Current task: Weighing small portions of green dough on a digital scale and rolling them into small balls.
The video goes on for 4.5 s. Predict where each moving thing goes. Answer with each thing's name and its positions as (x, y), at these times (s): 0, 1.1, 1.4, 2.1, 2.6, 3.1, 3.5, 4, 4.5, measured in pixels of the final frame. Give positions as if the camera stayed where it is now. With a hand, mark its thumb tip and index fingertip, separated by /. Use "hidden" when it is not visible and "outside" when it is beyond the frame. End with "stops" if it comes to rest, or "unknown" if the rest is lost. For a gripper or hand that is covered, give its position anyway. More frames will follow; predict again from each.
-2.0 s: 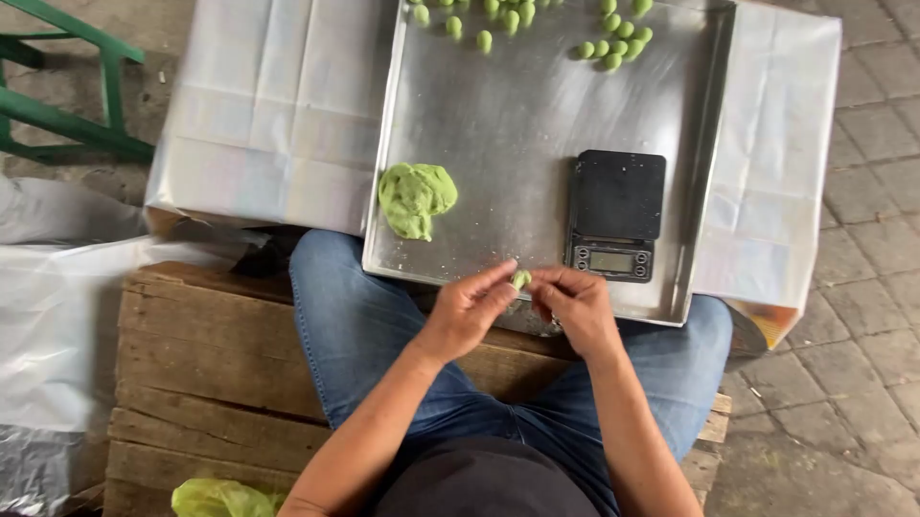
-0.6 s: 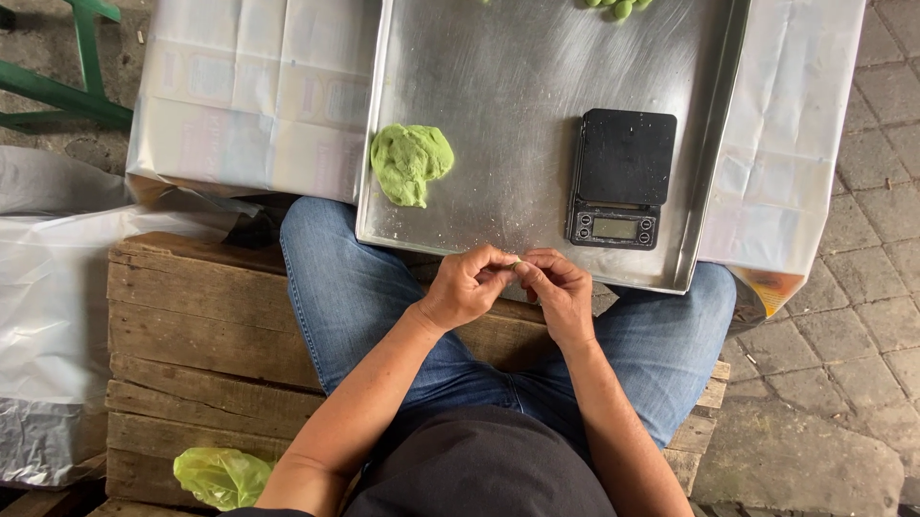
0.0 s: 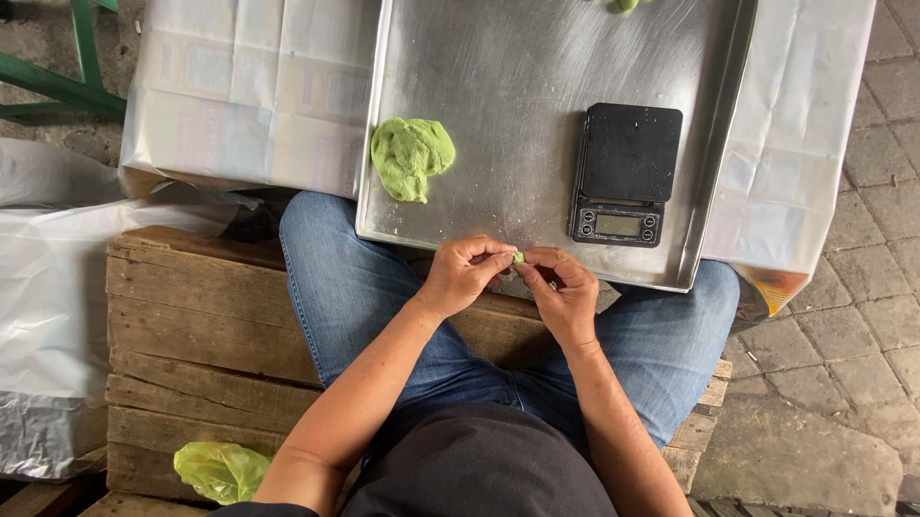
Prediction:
left hand: (511, 256)/(512, 251) (514, 255)/(519, 247) (514, 254)/(520, 245) (516, 260)/(527, 255) (512, 260)/(520, 275) (524, 265)/(520, 280) (516, 264)/(519, 268) (515, 263)/(522, 273) (517, 263)/(527, 267)

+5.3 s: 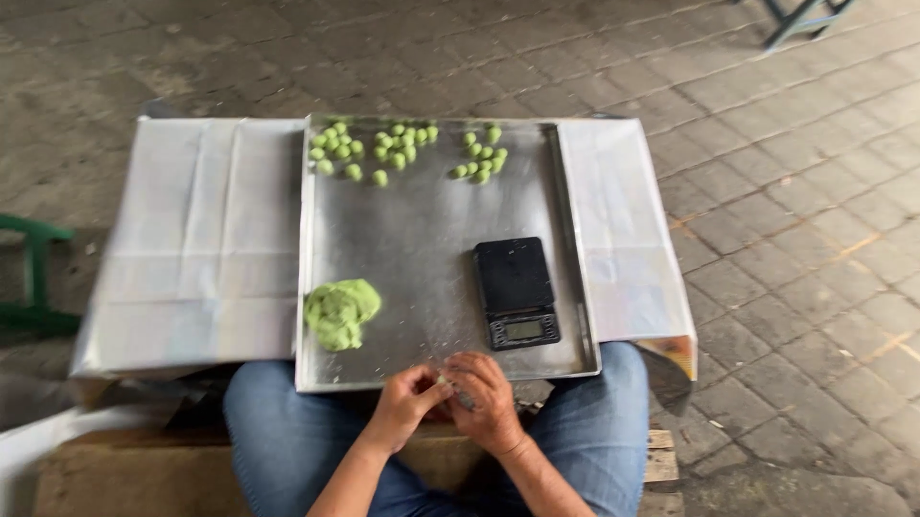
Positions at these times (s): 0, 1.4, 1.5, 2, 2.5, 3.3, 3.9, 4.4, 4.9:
left hand: (453, 386)/(444, 392) (438, 374)/(440, 367) (437, 374)/(443, 367) (437, 373)/(443, 364) (442, 378)/(445, 372) (430, 367)/(437, 369) (440, 379)/(442, 375) (441, 376)/(441, 370) (448, 387)/(443, 377)

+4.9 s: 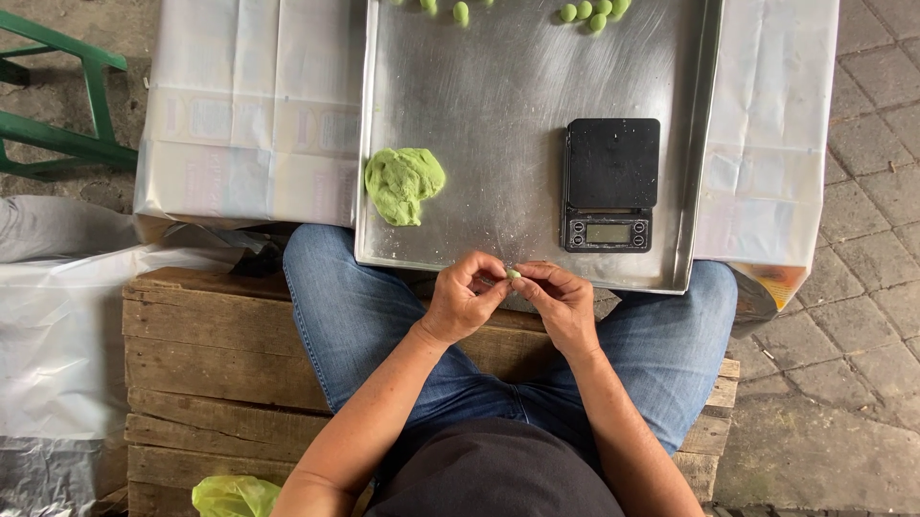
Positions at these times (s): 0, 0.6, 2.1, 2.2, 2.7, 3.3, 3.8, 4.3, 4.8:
left hand: (511, 284)/(507, 272) (519, 283)/(515, 263) (511, 276)/(514, 268) (518, 279)/(517, 262) (505, 271)/(503, 247) (505, 269)/(506, 257) (503, 271)/(506, 264) (506, 269)/(516, 265) (506, 269)/(515, 259)
right hand: (515, 277)/(516, 264) (522, 268)/(520, 272) (515, 270)/(517, 271) (523, 267)/(522, 271) (509, 274)/(511, 269) (531, 264)/(519, 262) (517, 271)/(517, 261) (507, 273)/(512, 268) (518, 268)/(515, 265)

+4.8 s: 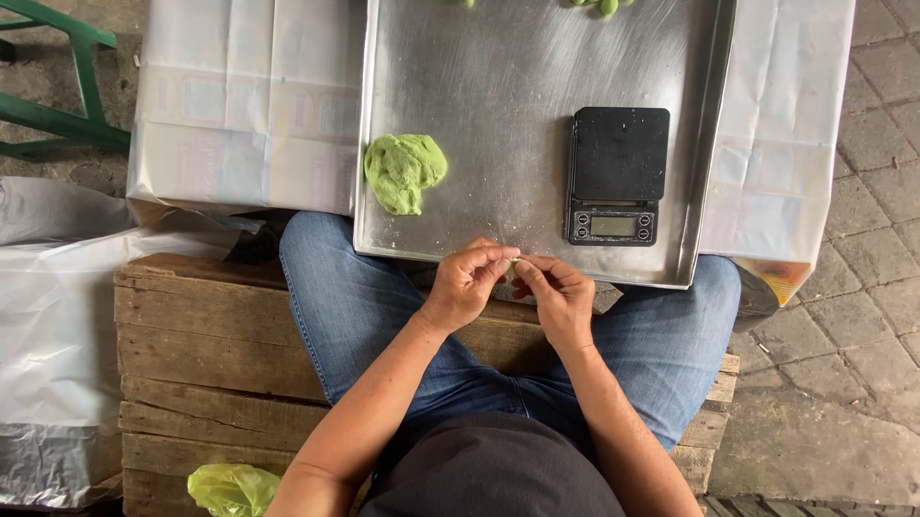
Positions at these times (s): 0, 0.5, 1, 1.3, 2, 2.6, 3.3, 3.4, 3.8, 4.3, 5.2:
small green dough portion: (515, 260) (511, 267) (603, 177) (601, 179) (601, 179) (601, 179) (599, 177) (597, 177) (577, 191) (508, 269) (516, 279)
left hand: (509, 261)/(518, 252) (501, 258)/(501, 239) (493, 253)/(499, 230) (433, 223)/(434, 213) (403, 187)/(402, 186) (444, 220)/(450, 216) (466, 232)/(469, 229) (464, 231)/(466, 228) (477, 243)/(484, 233) (503, 267)/(502, 257) (509, 276)/(511, 273)
right hand: (521, 261)/(518, 258) (522, 261)/(514, 260) (628, 168)/(621, 163) (629, 219)/(619, 213) (575, 236)/(572, 230) (517, 250)/(512, 246) (609, 179)/(603, 176) (605, 180)/(603, 177) (587, 194)/(588, 192) (520, 278)/(516, 266) (518, 286)/(521, 270)

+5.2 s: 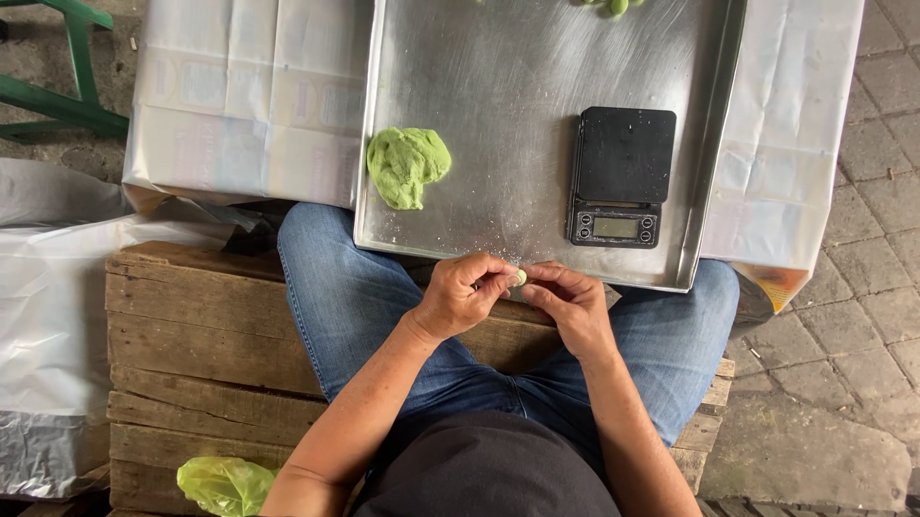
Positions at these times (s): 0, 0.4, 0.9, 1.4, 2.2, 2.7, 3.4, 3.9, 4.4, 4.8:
left hand: (512, 274)/(515, 271) (520, 274)/(526, 272) (522, 280)/(521, 269) (456, 221)/(496, 186) (499, 269)/(551, 217) (414, 281)/(530, 211) (469, 292)/(551, 227) (445, 298)/(568, 264) (486, 332)/(564, 270) (469, 322)/(581, 261)
right hand: (521, 284)/(524, 268) (529, 278)/(524, 268) (535, 282)/(534, 269) (500, 321)/(478, 296) (519, 454)/(483, 329) (506, 433)/(506, 311) (446, 386)/(428, 361) (499, 452)/(524, 324) (487, 466)/(468, 335) (506, 447)/(538, 311)

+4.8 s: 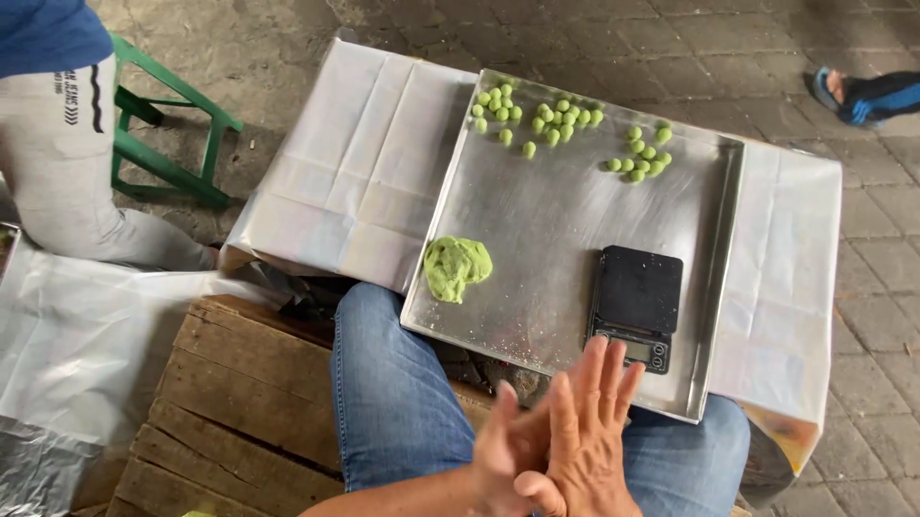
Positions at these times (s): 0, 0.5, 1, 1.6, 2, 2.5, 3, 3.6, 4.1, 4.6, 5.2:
small green dough portion: hidden hidden hidden hidden hidden hidden (530, 392) hidden hidden hidden (511, 345)
left hand: (506, 385)/(598, 355) (495, 364)/(584, 336) (493, 337)/(570, 319) (504, 349)/(583, 340) (516, 366)/(579, 345) (495, 347)/(574, 338) (498, 346)/(550, 371) (426, 282)/(433, 270) (424, 265)/(426, 256) (454, 285)/(452, 261) (516, 358)/(515, 330)
right hand: (527, 491)/(564, 377) (500, 500)/(523, 367) (474, 516)/(495, 393) (461, 512)/(476, 395) (493, 479)/(524, 367) (465, 493)/(487, 378) (523, 442)/(541, 342) (479, 380)/(483, 353) (451, 296)/(455, 284) (456, 314)/(463, 319) (521, 351)/(507, 344)

